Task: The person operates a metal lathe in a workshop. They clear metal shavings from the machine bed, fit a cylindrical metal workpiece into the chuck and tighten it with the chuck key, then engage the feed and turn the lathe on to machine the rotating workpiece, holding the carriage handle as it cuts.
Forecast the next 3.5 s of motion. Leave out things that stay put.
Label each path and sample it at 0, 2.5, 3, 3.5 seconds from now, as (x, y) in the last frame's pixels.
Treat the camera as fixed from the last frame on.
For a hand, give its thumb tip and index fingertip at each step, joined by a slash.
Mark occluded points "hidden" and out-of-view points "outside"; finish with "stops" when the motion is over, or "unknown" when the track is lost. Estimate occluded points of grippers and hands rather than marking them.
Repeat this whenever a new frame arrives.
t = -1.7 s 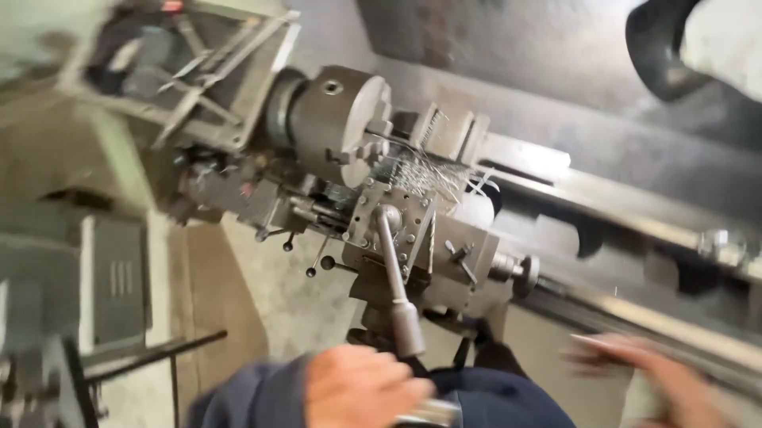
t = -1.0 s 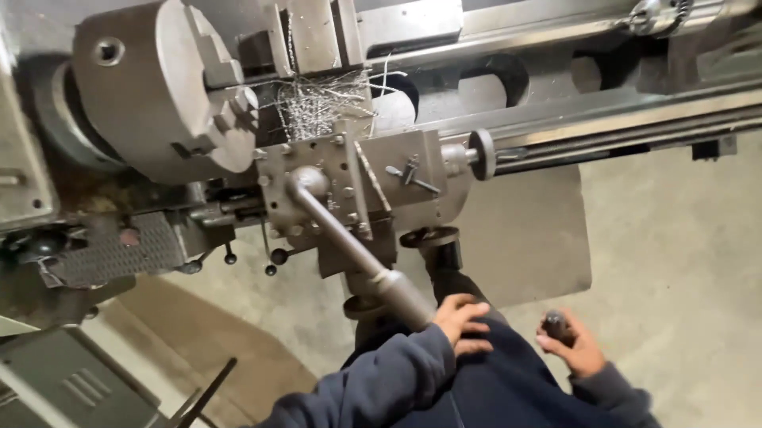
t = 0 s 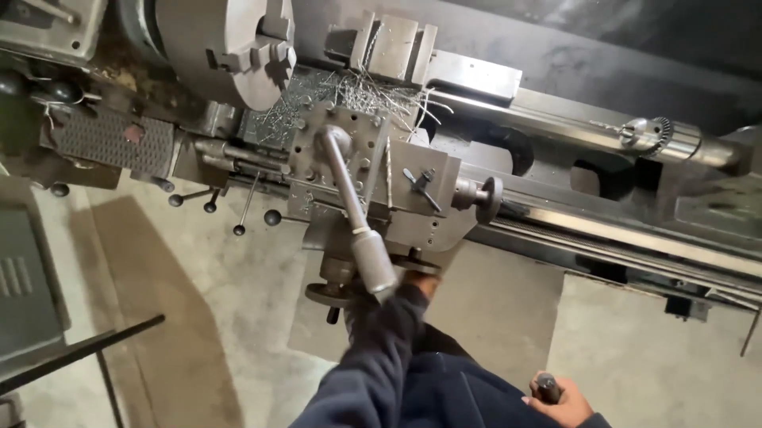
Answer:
cylindrical metal workpiece: (547, 389) hidden hidden (463, 352)
lathe carriage with tool post: (367, 166) (432, 135) stops
carriage handwheel: (412, 265) (472, 251) stops
bunch of long metal shavings: (393, 97) (393, 97) (455, 71) (447, 12)
left hand: (424, 281)/(422, 276) (285, 237)/(292, 232) (425, 85)/(418, 47) (414, 17)/(415, 1)

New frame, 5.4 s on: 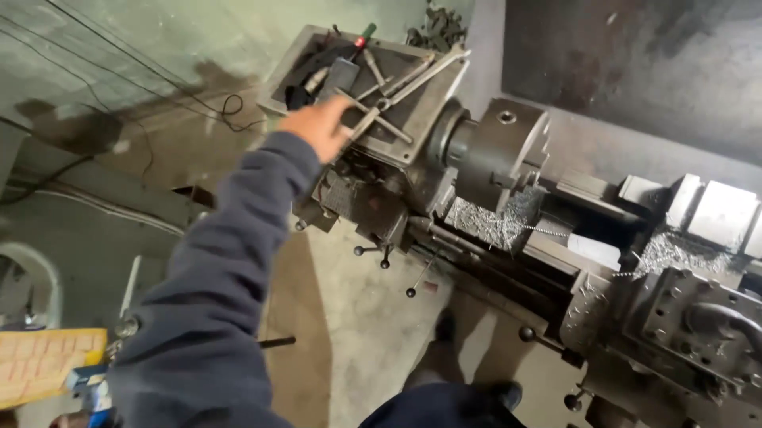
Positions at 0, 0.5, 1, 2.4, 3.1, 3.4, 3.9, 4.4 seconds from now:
cylindrical metal workpiece: hidden outside outside outside outside outside outside (596, 419)
T-handle chuck key: (379, 109) (355, 121) (530, 112) (513, 109) (547, 120) (490, 134) (551, 160) (518, 167)
left hand: (346, 130)/(344, 103) (366, 151)/(360, 93) (545, 120)/(546, 75) (513, 124)/(513, 100) (558, 194)/(542, 177) (479, 157)/(488, 143) (537, 212)/(546, 224) (468, 193)/(465, 187)

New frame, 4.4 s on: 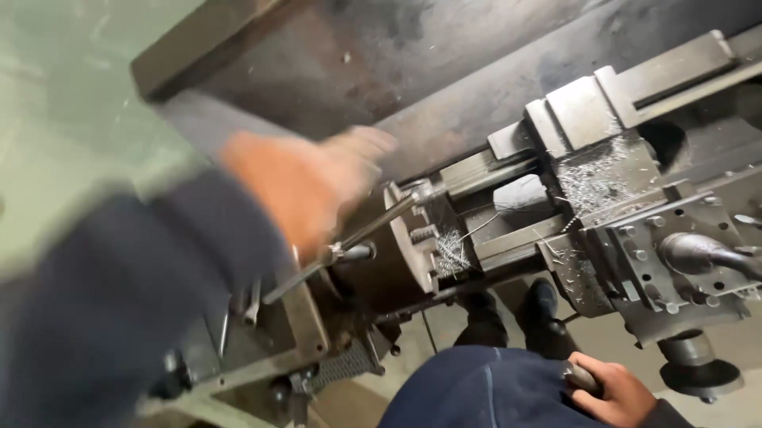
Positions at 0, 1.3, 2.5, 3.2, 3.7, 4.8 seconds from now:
cylindrical metal workpiece: (581, 378) (564, 366) hidden hidden (491, 362) outside
T-handle chuck key: (336, 253) (338, 256) hidden (263, 317) stops
left hand: (289, 340)/(294, 323) (318, 257)/(319, 236) unknown
right hand: (579, 396)/(572, 372) (561, 385)/(548, 350) (473, 271)/(450, 245) (468, 241)/(438, 228) (505, 250)/(504, 243) outside

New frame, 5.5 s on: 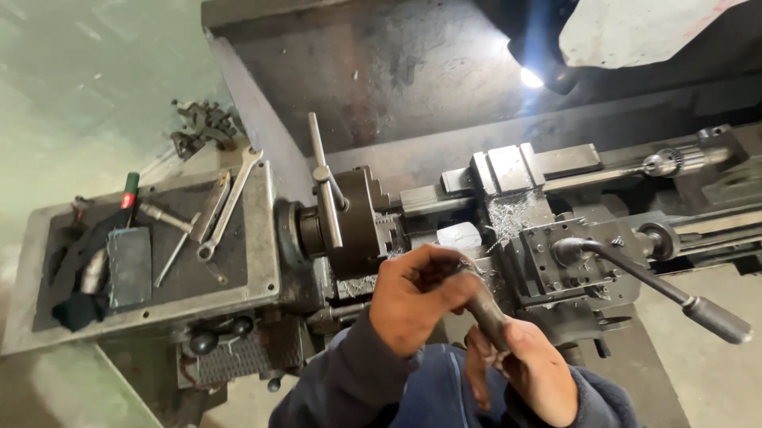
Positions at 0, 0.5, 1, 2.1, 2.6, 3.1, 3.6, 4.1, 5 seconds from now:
cylindrical metal workpiece: (486, 309) (518, 287) (492, 279) (473, 279) (452, 250) (421, 225) (428, 224) stops
T-handle chuck key: (324, 177) (324, 177) (324, 177) (324, 177) (324, 177) (352, 174) (365, 181) (365, 185) (365, 192)
left hand: (469, 283)/(470, 268) (469, 291)/(475, 258) (519, 341)/(500, 236) (471, 298)/(458, 261) (440, 252)/(424, 224) (362, 164)/(355, 129) (400, 151)/(357, 176) (423, 202)/(375, 187) (387, 235)/(315, 248)
right hand: (524, 321)/(484, 352) (559, 267)/(562, 327) (497, 297)/(472, 308) (497, 301)/(493, 260) (471, 262)/(466, 236) (431, 231)/(428, 215) (434, 230)/(432, 214) stops

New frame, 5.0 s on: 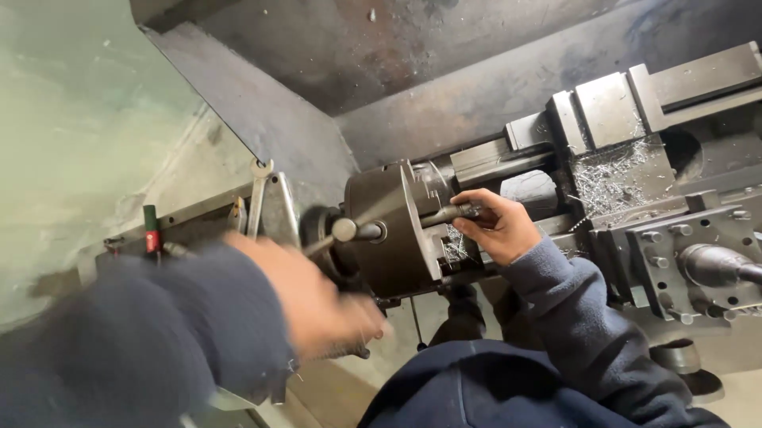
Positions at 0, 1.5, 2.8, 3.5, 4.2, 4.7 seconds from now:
cylindrical metal workpiece: (450, 214) (437, 213) (441, 220) (442, 216) (397, 220) (472, 222)
T-handle chuck key: (346, 231) (352, 232) (343, 238) (280, 249) (340, 231) (340, 231)
left hand: (378, 294)/(296, 303) (363, 250)/(361, 227) (371, 254)/(358, 222) (313, 255)/(269, 239) (469, 351)/(444, 301) (459, 311)/(462, 309)
right hand: (457, 226)/(454, 204) (450, 238)/(449, 192) (448, 234)/(446, 212) (398, 250)/(421, 198) (407, 233)/(413, 217) (491, 219)/(480, 213)

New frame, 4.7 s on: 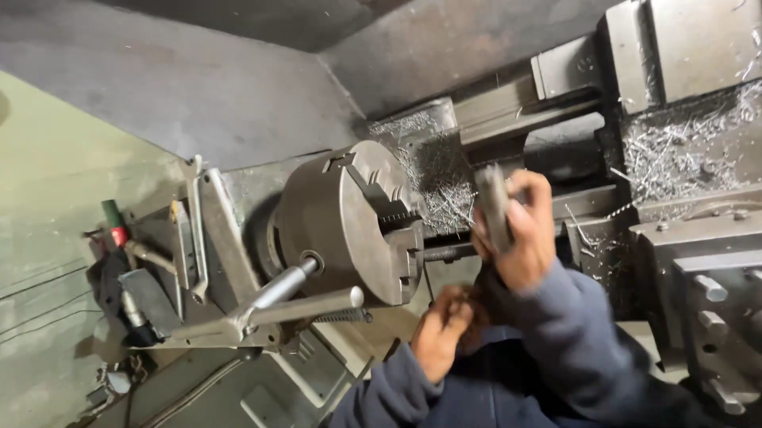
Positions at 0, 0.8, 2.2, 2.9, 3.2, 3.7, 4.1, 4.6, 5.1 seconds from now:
cylindrical metal workpiece: (494, 208) (446, 354) (444, 330) (442, 327) (447, 326) (470, 301) (495, 226) (465, 207) (466, 186)
left hand: (474, 313)/(483, 304) (434, 355)/(427, 339) (437, 328)/(428, 318) (433, 327)/(433, 309) (440, 326)/(433, 315) (459, 314)/(448, 293) (427, 321)/(421, 300) (382, 369)/(370, 359) (244, 338)/(215, 321)
right hand: (515, 211)/(506, 196) (461, 230)/(441, 187) (415, 201)/(404, 106) (446, 197)/(412, 128) (458, 177)/(416, 142) (497, 314)/(482, 289) (508, 250)/(505, 222) (466, 204)/(451, 190) (487, 186)/(465, 178)

